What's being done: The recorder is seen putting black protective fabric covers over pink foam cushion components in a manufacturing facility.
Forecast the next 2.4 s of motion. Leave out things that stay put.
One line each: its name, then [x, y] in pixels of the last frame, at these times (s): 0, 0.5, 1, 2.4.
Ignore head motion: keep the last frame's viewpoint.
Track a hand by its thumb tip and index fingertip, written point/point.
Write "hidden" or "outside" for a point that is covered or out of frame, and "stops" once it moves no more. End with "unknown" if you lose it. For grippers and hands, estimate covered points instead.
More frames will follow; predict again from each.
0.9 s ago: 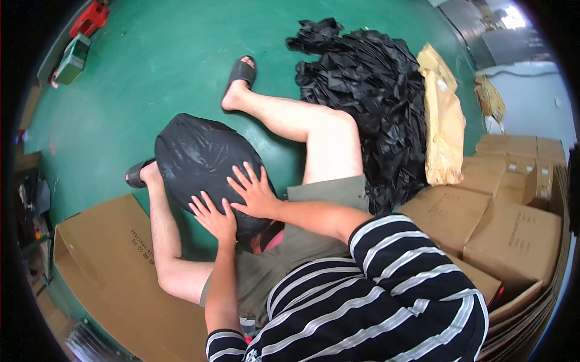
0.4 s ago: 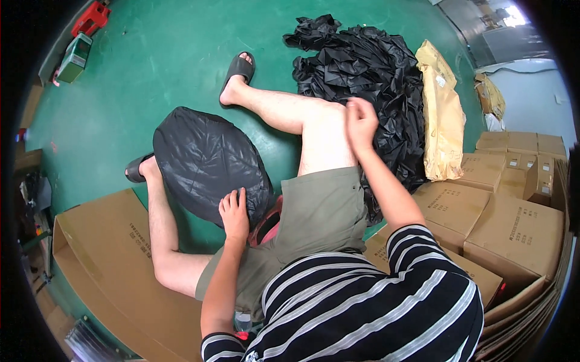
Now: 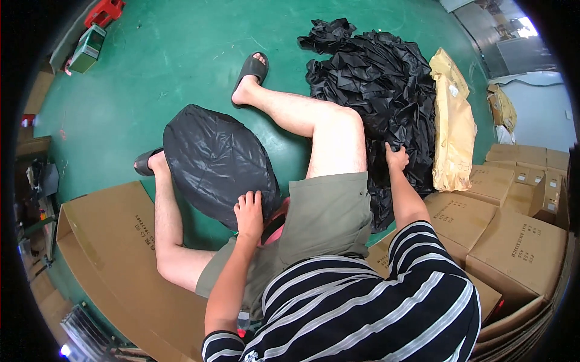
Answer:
black fabric cover: [396, 150] [342, 80] [169, 263] [215, 224]
left hand: [256, 209]/[258, 191] [244, 212]/[234, 196] [147, 262]/[147, 232] [170, 258]/[173, 236]
right hand: [388, 144]/[401, 148] [327, 108]/[332, 115] [239, 261]/[231, 252] [268, 162]/[248, 161]

